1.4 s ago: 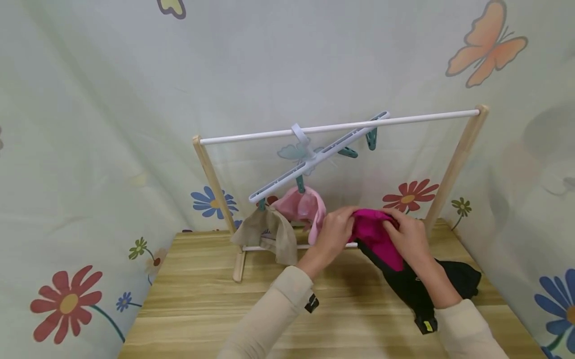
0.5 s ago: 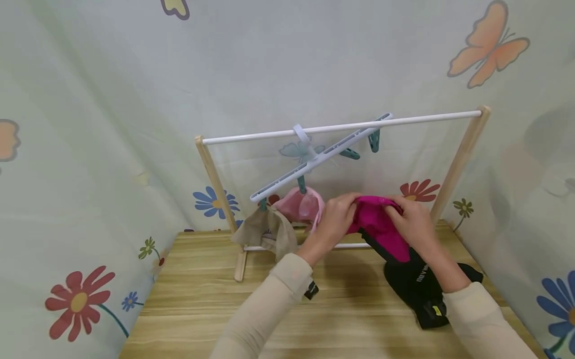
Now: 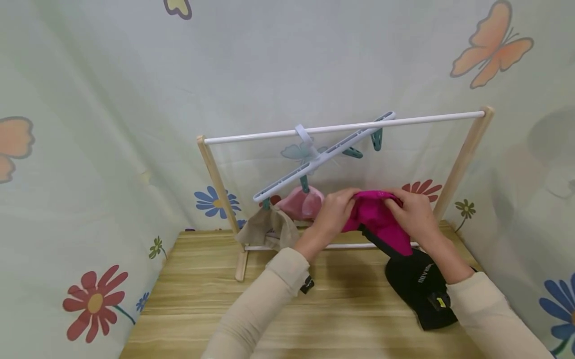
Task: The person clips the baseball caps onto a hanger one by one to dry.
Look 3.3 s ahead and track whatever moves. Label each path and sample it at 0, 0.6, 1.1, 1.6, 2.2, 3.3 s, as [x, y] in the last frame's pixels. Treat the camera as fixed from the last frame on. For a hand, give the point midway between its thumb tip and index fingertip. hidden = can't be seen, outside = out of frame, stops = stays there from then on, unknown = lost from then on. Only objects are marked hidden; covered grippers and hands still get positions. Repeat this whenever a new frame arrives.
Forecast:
magenta baseball cap: [376, 218] [376, 209] [373, 206] stops
left hand: [361, 193] [362, 188] [363, 187] [359, 174] [348, 155] [350, 154]

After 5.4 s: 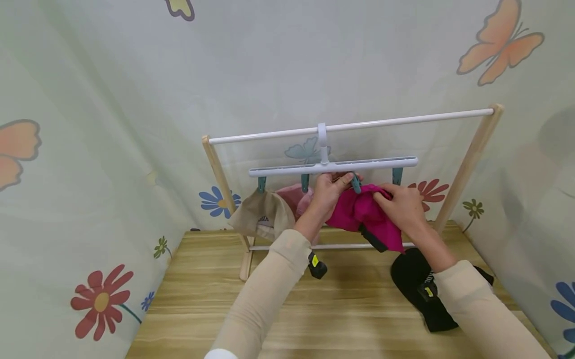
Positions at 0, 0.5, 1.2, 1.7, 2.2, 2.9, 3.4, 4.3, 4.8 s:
left hand: [358, 173] [357, 174] [355, 175] [354, 175] [355, 175] [356, 175] [354, 175] [347, 181] [339, 198]
right hand: [376, 189] [372, 189] [366, 191] [364, 191] [364, 193] [368, 198] [370, 200] [378, 216] [383, 226]

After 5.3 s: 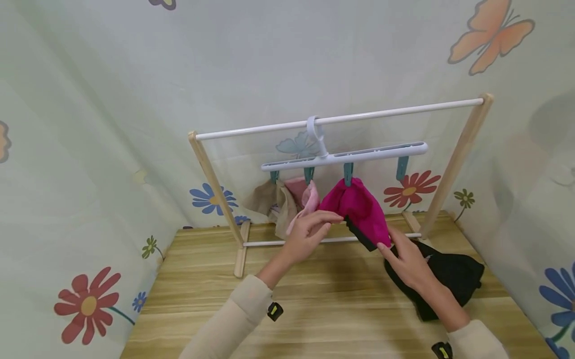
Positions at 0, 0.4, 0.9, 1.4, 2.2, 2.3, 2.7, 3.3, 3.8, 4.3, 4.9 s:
left hand: [338, 222] [339, 238] [340, 254] [337, 265] [348, 269] [352, 269] [370, 266] [383, 274] [389, 275] [405, 275] [420, 278]
right hand: [380, 232] [383, 240] [382, 248] [379, 258] [389, 257] [395, 255] [410, 249] [426, 247] [451, 249] [465, 252] [469, 262]

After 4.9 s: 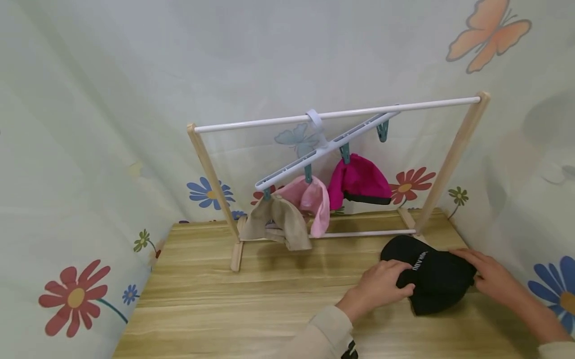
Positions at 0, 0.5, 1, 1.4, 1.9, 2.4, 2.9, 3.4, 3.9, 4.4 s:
black baseball cap: [431, 273] [433, 269] [430, 262] [428, 259] [430, 257] [426, 258] [425, 260] [419, 256] [429, 259] [427, 252]
left hand: [413, 273] [432, 282] [438, 287] [434, 283] [431, 278] [422, 273] [424, 272] [414, 264] [412, 259] [411, 253]
right hand: [461, 258] [458, 266] [450, 269] [444, 267] [442, 266] [436, 266] [436, 266] [432, 262] [430, 257] [434, 253]

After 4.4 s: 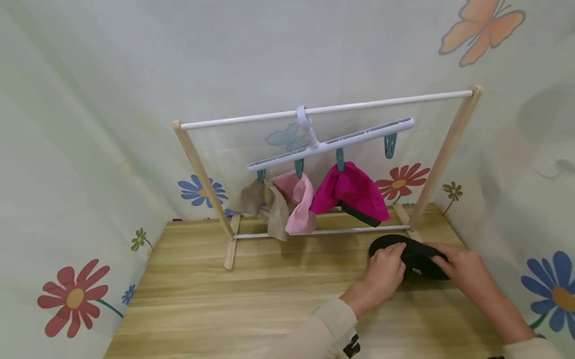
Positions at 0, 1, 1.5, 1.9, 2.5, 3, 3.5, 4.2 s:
black baseball cap: [414, 254] [426, 252] [427, 245] [428, 244] [428, 243] [431, 230] [436, 221] [434, 206]
left hand: [406, 249] [404, 232] [405, 228] [405, 226] [397, 219] [399, 210] [404, 202] [403, 186]
right hand: [428, 249] [429, 231] [430, 223] [431, 220] [433, 215] [437, 203] [442, 191] [437, 176]

